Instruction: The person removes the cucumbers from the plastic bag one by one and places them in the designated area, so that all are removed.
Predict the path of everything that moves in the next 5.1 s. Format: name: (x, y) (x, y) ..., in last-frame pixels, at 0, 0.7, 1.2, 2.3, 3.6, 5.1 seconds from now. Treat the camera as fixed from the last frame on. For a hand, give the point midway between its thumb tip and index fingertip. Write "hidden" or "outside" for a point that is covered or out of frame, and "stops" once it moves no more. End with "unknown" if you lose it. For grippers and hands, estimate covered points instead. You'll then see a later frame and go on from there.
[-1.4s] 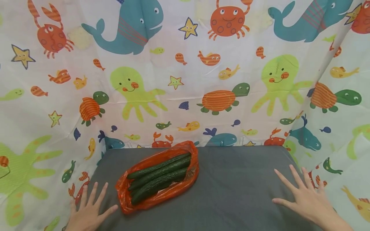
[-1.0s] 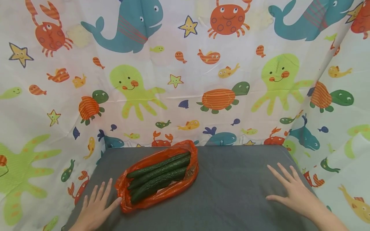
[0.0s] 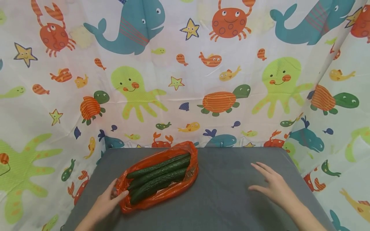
left hand: (124, 183) (125, 192) (123, 193) (124, 189) stops
right hand: (251, 175) (235, 175) (226, 172) (206, 171) (188, 168) (167, 172)

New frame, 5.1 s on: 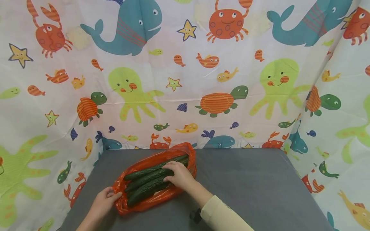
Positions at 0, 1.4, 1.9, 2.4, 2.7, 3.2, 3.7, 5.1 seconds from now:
dark green cucumber: (154, 185) (155, 186) (153, 184) (149, 178) (148, 174) (155, 170) (163, 168) (189, 163)
right hand: (164, 172) (165, 181) (163, 179) (156, 174) (156, 169) (163, 165) (173, 162) (201, 160)

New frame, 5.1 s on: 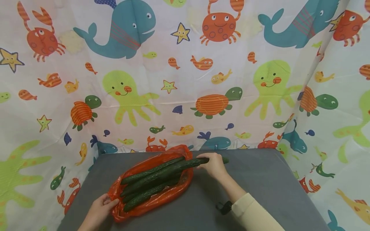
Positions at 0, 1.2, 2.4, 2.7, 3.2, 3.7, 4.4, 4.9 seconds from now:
dark green cucumber: (185, 164) (218, 156) (230, 159) stops
right hand: (197, 161) (222, 156) (232, 157) (232, 159) (231, 159) (228, 154) (219, 154) (210, 152)

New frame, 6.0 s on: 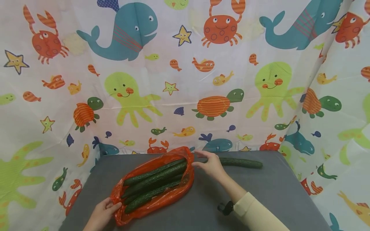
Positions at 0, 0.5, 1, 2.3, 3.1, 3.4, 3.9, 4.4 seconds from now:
dark green cucumber: (154, 182) (154, 182) (154, 182) (153, 181) (151, 179) (147, 179) (146, 175) (153, 170)
right hand: (194, 157) (180, 161) (167, 166) (163, 175) (161, 174) (157, 174) (155, 170) (164, 165)

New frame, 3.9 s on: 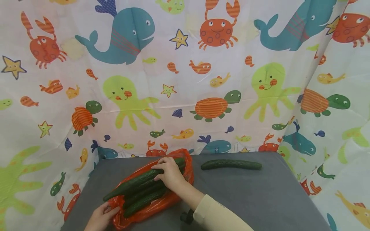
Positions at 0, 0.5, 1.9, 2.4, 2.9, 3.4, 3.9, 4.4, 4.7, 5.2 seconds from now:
dark green cucumber: (145, 178) (152, 172) (188, 165) (198, 165) (209, 163) (224, 165) (232, 168) stops
right hand: (154, 172) (163, 167) (197, 164) (205, 163) (217, 162) (230, 165) (238, 168) stops

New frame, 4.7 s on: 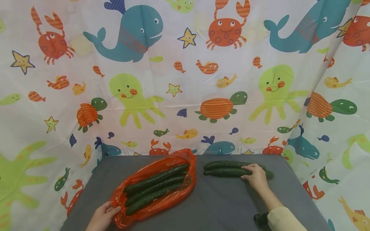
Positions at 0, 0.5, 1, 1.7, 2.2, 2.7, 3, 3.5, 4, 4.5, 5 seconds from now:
right hand: (242, 171) (241, 171) (240, 167) (225, 162) (210, 161) (199, 160) (189, 162) (173, 164) (164, 169) (163, 174) (163, 176)

